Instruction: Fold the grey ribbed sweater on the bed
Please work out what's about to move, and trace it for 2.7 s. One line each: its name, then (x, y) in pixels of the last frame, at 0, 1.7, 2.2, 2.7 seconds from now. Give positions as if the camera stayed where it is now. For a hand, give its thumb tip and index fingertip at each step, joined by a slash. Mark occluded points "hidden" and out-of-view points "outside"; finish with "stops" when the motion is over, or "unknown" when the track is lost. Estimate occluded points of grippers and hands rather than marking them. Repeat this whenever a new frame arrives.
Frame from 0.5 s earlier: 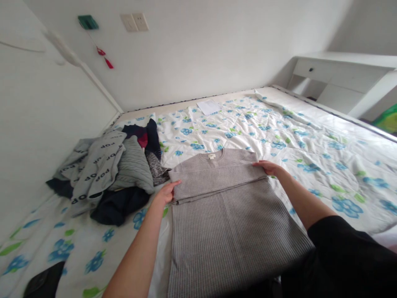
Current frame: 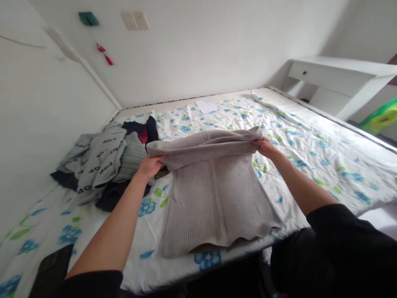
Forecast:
grey ribbed sweater: (214, 180) (221, 214) (222, 212) (224, 213)
left hand: (168, 154)/(170, 152) (180, 201)/(175, 202) (180, 195)/(175, 194) (175, 240)/(172, 226)
right hand: (250, 144)/(252, 141) (255, 181)/(260, 181) (257, 178)/(261, 179) (270, 202)/(272, 198)

